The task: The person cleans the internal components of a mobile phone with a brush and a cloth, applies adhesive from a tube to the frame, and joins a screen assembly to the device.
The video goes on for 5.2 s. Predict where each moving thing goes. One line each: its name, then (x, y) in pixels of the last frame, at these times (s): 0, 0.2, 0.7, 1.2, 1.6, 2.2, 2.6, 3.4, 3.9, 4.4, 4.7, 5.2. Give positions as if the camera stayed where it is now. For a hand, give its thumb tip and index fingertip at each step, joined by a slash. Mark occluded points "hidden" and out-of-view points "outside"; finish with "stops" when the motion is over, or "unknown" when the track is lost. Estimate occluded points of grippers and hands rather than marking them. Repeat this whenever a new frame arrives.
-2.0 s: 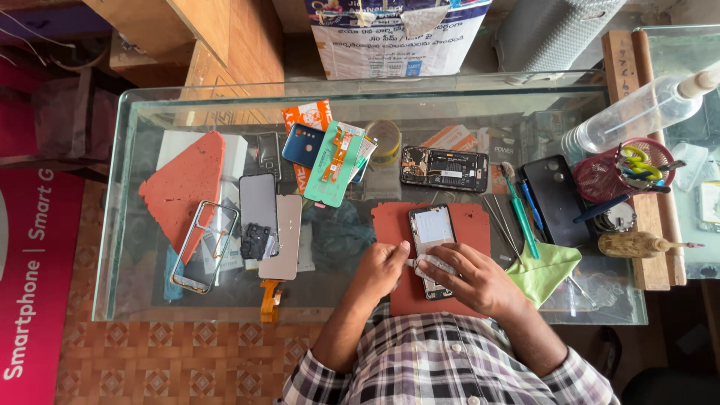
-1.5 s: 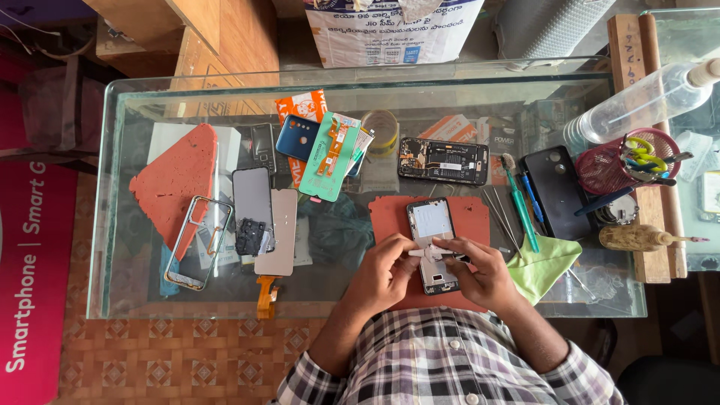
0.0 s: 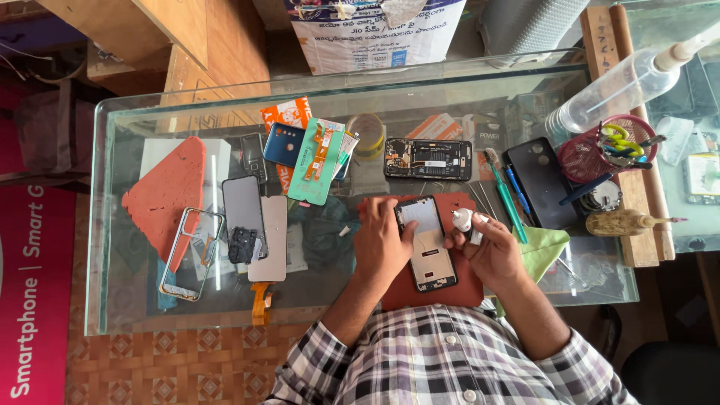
crumpled white and black adhesive tube: (468, 224) (469, 223) (458, 231) (451, 238) (452, 240) (475, 233) (467, 240) (452, 245) (462, 241) (453, 246) (446, 250) (458, 225)
left hand: (416, 224)/(395, 203) (413, 223)/(393, 198) (421, 235)/(425, 220) (420, 238)/(419, 232) (419, 241)/(417, 238) (399, 232)/(397, 230) (423, 245)/(425, 238) (422, 242)/(416, 241) (404, 237)/(406, 229) (421, 246)/(419, 240) (416, 250)/(413, 246) (373, 208)/(373, 203)
right hand: (478, 215)/(460, 222) (481, 216)/(464, 224) (461, 230)/(452, 223) (453, 238)/(446, 231) (455, 238)/(449, 233) (482, 227)/(473, 230) (477, 234)/(464, 236) (461, 237)/(445, 249) (462, 248)/(454, 232) (458, 259)/(449, 230) (455, 265)/(442, 237) (459, 230)/(458, 216)

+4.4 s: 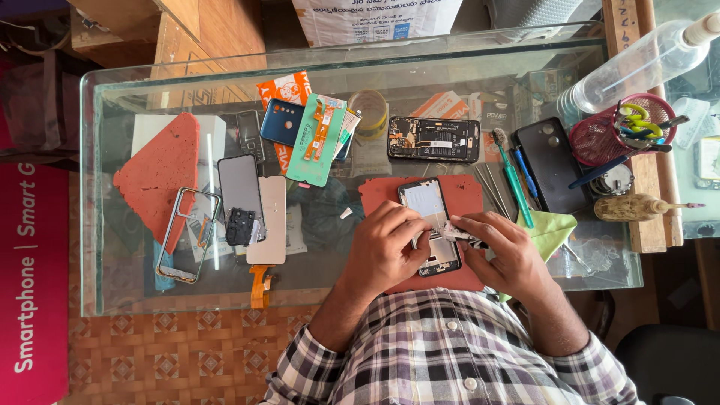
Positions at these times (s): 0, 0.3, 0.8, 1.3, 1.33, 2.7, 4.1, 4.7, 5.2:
crumpled white and black adhesive tube: (460, 234) (452, 238) (463, 211) (464, 205) (463, 205) (469, 201) stops
left hand: (427, 234)/(426, 228) (421, 237)/(419, 233) (376, 193)/(376, 188) (375, 198)/(370, 182) (375, 199)/(369, 181) (373, 219)/(368, 213) (378, 197)/(379, 194) (380, 193)/(376, 196) (381, 198)/(381, 195)
right hand: (465, 247)/(456, 218) (461, 253)/(449, 224) (465, 216)/(463, 202) (465, 209)/(463, 200) (465, 210)/(463, 200) (470, 205)/(466, 198) stops

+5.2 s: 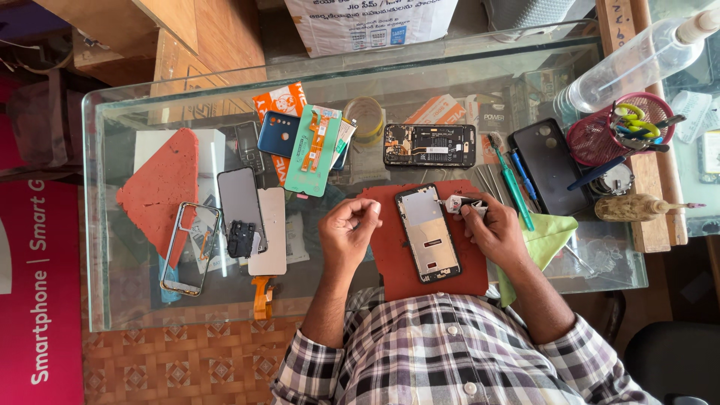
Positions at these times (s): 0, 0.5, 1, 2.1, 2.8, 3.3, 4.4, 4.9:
black phone frame with silver inner plate: (428, 233) (428, 233) (428, 233) (428, 233) (428, 233) (428, 233) (430, 241) (417, 245)
left hand: (375, 206)/(375, 202) (379, 202)/(371, 224) (382, 208)/(364, 221) (379, 208)/(377, 208) (349, 208)/(383, 210) (377, 210)/(379, 213) (429, 215)/(402, 195) (414, 213)/(413, 199)
right hand: (464, 208)/(460, 204) (466, 207)/(460, 201) (467, 205)/(461, 200) (470, 205)/(463, 199) (474, 204)/(465, 197) (474, 204)/(465, 197) (467, 203)/(461, 200) (444, 206)/(449, 194)

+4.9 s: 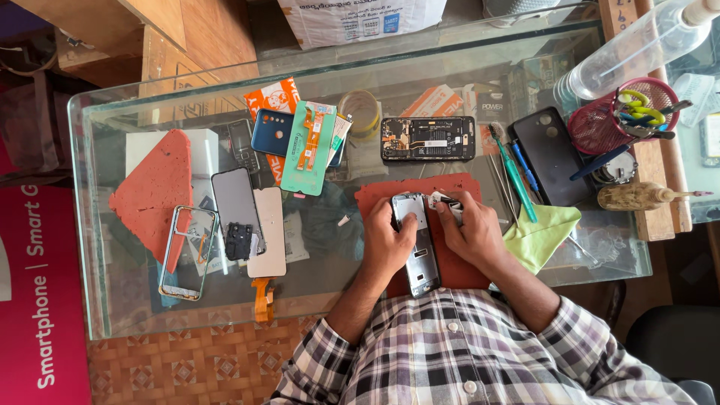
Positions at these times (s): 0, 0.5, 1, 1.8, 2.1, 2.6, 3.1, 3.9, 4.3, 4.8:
left hand: (411, 213)/(409, 198) (412, 213)/(411, 201) (412, 213)/(410, 204) (411, 213)/(410, 206) (412, 213)/(410, 204) (411, 213)/(410, 206) (411, 213)/(409, 203) (415, 209)/(409, 185) stops
right hand: (440, 205)/(446, 193) (437, 207)/(443, 194) (437, 207)/(442, 193) (437, 205)/(445, 197) (439, 206)/(445, 195) (439, 208)/(445, 198) (440, 208)/(447, 199) (444, 203)/(451, 198) (439, 202)/(454, 206) (437, 205)/(451, 205)

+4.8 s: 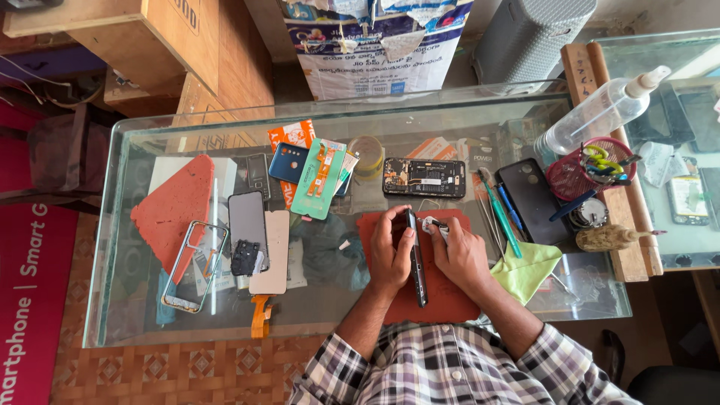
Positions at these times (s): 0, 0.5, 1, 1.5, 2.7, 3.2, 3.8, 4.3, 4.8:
crumpled white and black adhesive tube: (435, 227) (437, 227) (438, 227) (435, 228) (436, 231) (437, 234) (439, 237) stops
right hand: (431, 230)/(444, 231) (433, 230)/(445, 231) (434, 229)/(444, 227) (432, 230)/(442, 228) (433, 234)/(443, 230) (434, 236)/(443, 233) (435, 240)/(444, 233) stops

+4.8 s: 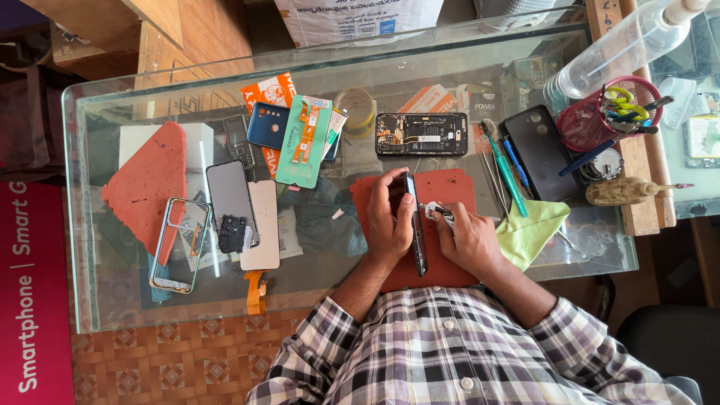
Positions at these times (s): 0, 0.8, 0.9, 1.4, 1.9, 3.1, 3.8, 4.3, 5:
crumpled white and black adhesive tube: (439, 211) (440, 218) (441, 218) (441, 222) (442, 226) (444, 235) (445, 240) (446, 244) (447, 249)
right hand: (436, 215)/(444, 208) (437, 222)/(445, 215) (437, 223)/(445, 215) (438, 227)/(447, 219) (439, 230)/(446, 221) (440, 240)/(448, 231) (443, 245)/(449, 235) (444, 250)/(450, 240) (445, 255)/(452, 246)

